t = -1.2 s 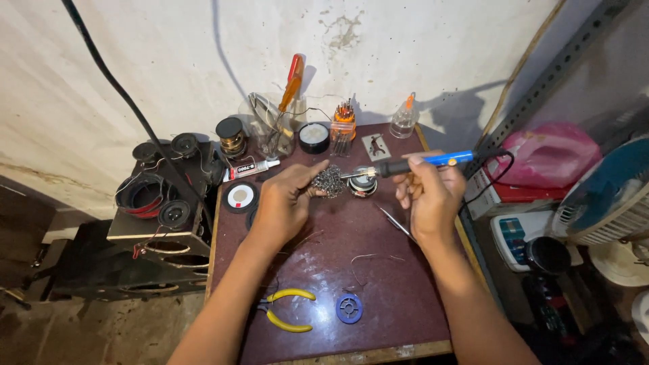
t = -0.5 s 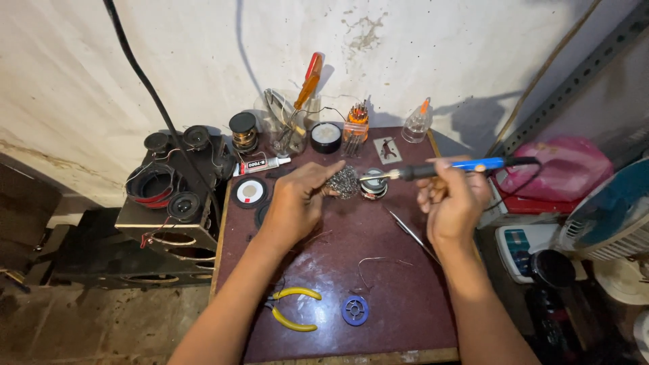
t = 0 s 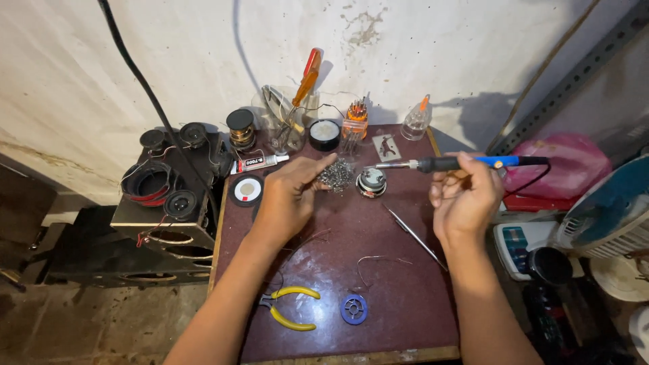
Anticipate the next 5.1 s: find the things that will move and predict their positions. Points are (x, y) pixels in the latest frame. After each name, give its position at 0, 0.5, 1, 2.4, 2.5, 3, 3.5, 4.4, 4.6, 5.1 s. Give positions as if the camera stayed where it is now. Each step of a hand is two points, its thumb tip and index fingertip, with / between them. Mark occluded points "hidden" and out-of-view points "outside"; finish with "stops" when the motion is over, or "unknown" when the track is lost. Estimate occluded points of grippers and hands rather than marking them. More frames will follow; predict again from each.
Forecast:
blue and black soldering iron: (444, 164) (441, 166) (425, 171) (436, 167) (427, 170) (445, 165) (435, 168) (448, 162) (445, 163) (426, 169)
left hand: (322, 182)/(337, 159) (326, 182)/(327, 166) (337, 182)/(338, 172) (330, 178)/(333, 176) (334, 179)/(336, 175) (326, 176)/(323, 165) (338, 182)/(335, 171) (323, 172)/(321, 165) (323, 174)/(321, 168) (334, 180)/(335, 175)
right hand: (465, 157)/(449, 156) (460, 158)/(447, 160) (438, 162)/(427, 161) (454, 162)/(442, 159) (443, 162)/(431, 160) (466, 160)/(452, 156) (454, 162)/(442, 159) (473, 150)/(457, 169) (469, 153)/(454, 171) (443, 157)/(434, 168)

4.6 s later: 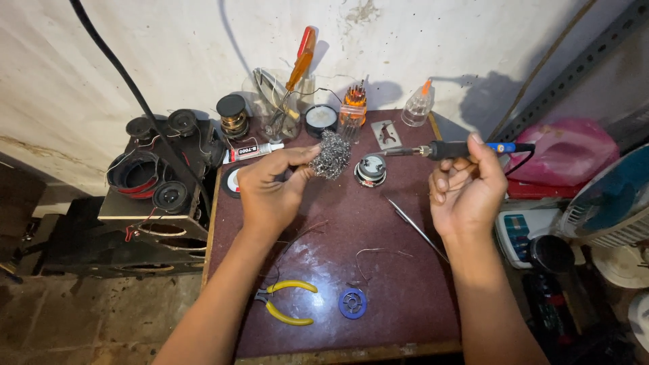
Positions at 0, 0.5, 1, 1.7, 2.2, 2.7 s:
blue and black soldering iron: (449, 150) (429, 157) (440, 154) (445, 151) (474, 151) (480, 198)
ball of steel wool: (332, 155) (343, 164) (335, 159) (328, 151) (328, 183) (321, 185)
left hand: (318, 163)/(317, 157) (331, 170)/(332, 165) (321, 165)/(322, 160) (320, 166)/(319, 150) (321, 171)/(321, 139) (301, 228)/(296, 221)
right hand: (476, 139)/(458, 159) (448, 144)/(438, 156) (460, 143)/(451, 154) (465, 142)/(453, 150) (485, 144)/(474, 156) (499, 193)/(485, 195)

